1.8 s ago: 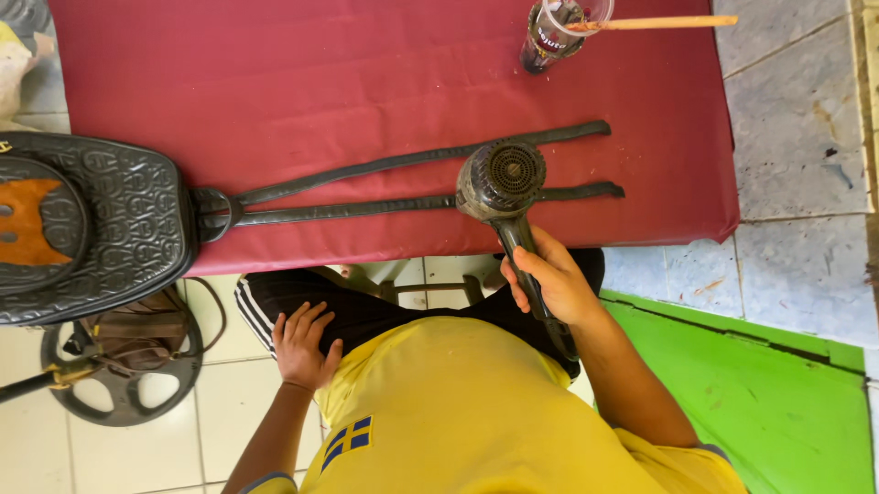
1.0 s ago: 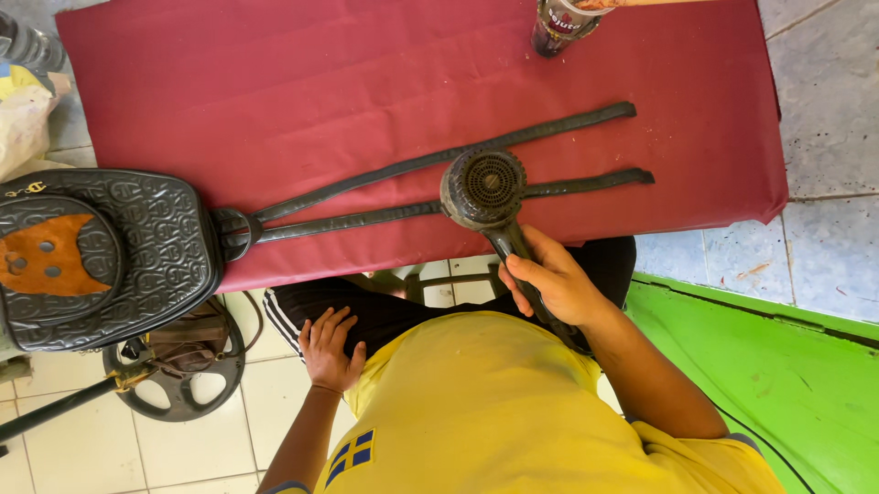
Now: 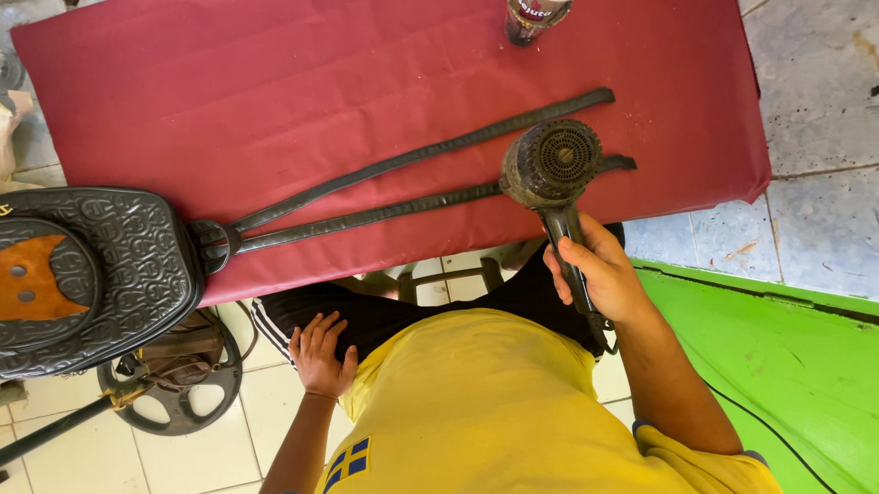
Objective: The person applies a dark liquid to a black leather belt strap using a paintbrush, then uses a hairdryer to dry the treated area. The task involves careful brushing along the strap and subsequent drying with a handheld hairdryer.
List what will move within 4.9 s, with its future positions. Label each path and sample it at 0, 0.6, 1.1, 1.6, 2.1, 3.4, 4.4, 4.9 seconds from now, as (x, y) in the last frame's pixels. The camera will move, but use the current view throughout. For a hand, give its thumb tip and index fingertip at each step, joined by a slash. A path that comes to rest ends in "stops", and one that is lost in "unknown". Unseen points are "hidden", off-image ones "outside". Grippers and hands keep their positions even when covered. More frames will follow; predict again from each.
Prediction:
black handheld hairdryer: (551, 185) (587, 181) (583, 181) (526, 195) (476, 204) (631, 169) (623, 177) (617, 179)
right hand: (560, 240)/(553, 241) (592, 236)/(578, 233) (590, 236)/(575, 234) (540, 247)/(530, 249) (496, 256)/(488, 260) (629, 226)/(613, 222) (622, 232)/(604, 226) (616, 234)/(602, 231)

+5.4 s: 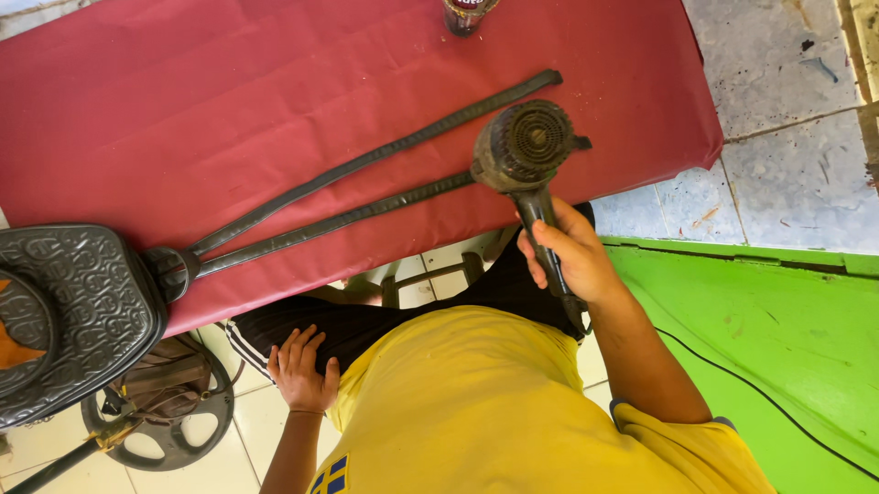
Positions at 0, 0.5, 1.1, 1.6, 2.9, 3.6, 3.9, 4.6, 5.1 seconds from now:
black handheld hairdryer: (525, 169) (487, 182) (561, 158) (585, 152) (513, 179) (626, 126) (646, 117) (681, 110) (659, 122)
right hand: (533, 223)/(528, 224) (503, 235)/(496, 234) (564, 212)/(550, 208) (585, 206)/(570, 203) (526, 229)/(514, 226) (624, 182)/(607, 182) (644, 173)/(625, 174) (689, 164)/(651, 168) (667, 177)/(631, 179)

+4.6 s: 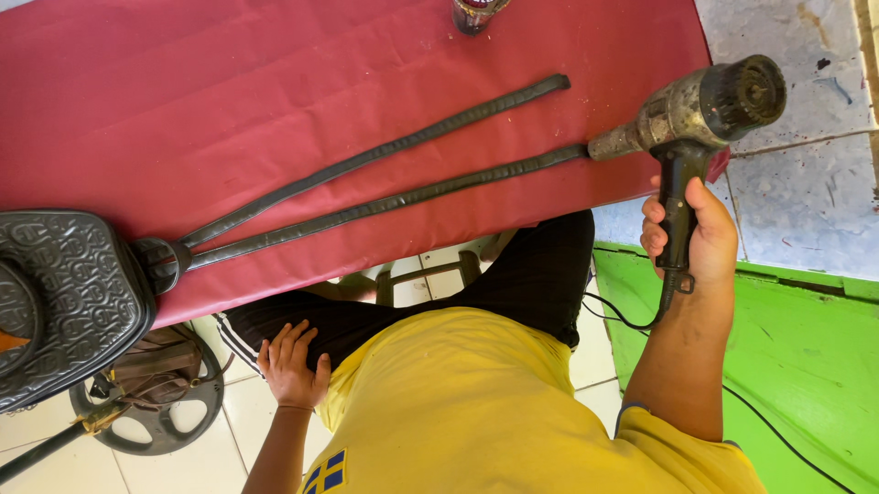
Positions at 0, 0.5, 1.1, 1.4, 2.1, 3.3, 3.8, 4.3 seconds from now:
black handheld hairdryer: (689, 123) (667, 135) (565, 161) (521, 170) (398, 208) (568, 172) (603, 169) (479, 188)
left hand: (323, 352)/(316, 332) (323, 352)/(316, 332) (329, 351)/(318, 331) (325, 310)/(312, 294) (296, 240)/(290, 228) (303, 234)/(299, 228) (303, 232)/(296, 224) (296, 255)/(269, 237)
right hand: (695, 180)/(655, 181) (672, 192)/(635, 191) (579, 218)/(553, 212) (539, 226)/(515, 221) (431, 256)/(409, 251) (577, 233)/(557, 222) (609, 227)/(588, 217) (501, 240)/(482, 235)

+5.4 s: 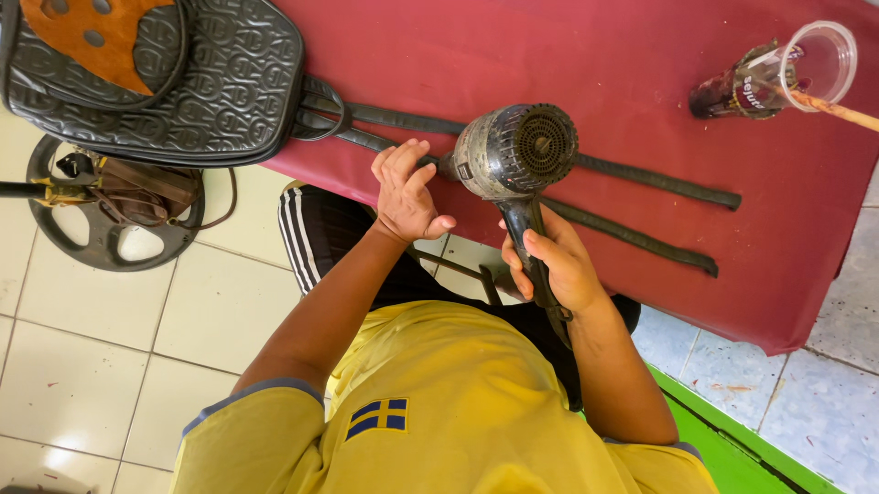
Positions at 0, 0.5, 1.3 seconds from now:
black handheld hairdryer: (511, 173) (599, 219) (763, 296)
right hand: (526, 233)/(501, 224) (604, 278)/(579, 266) (740, 344)/(714, 327)

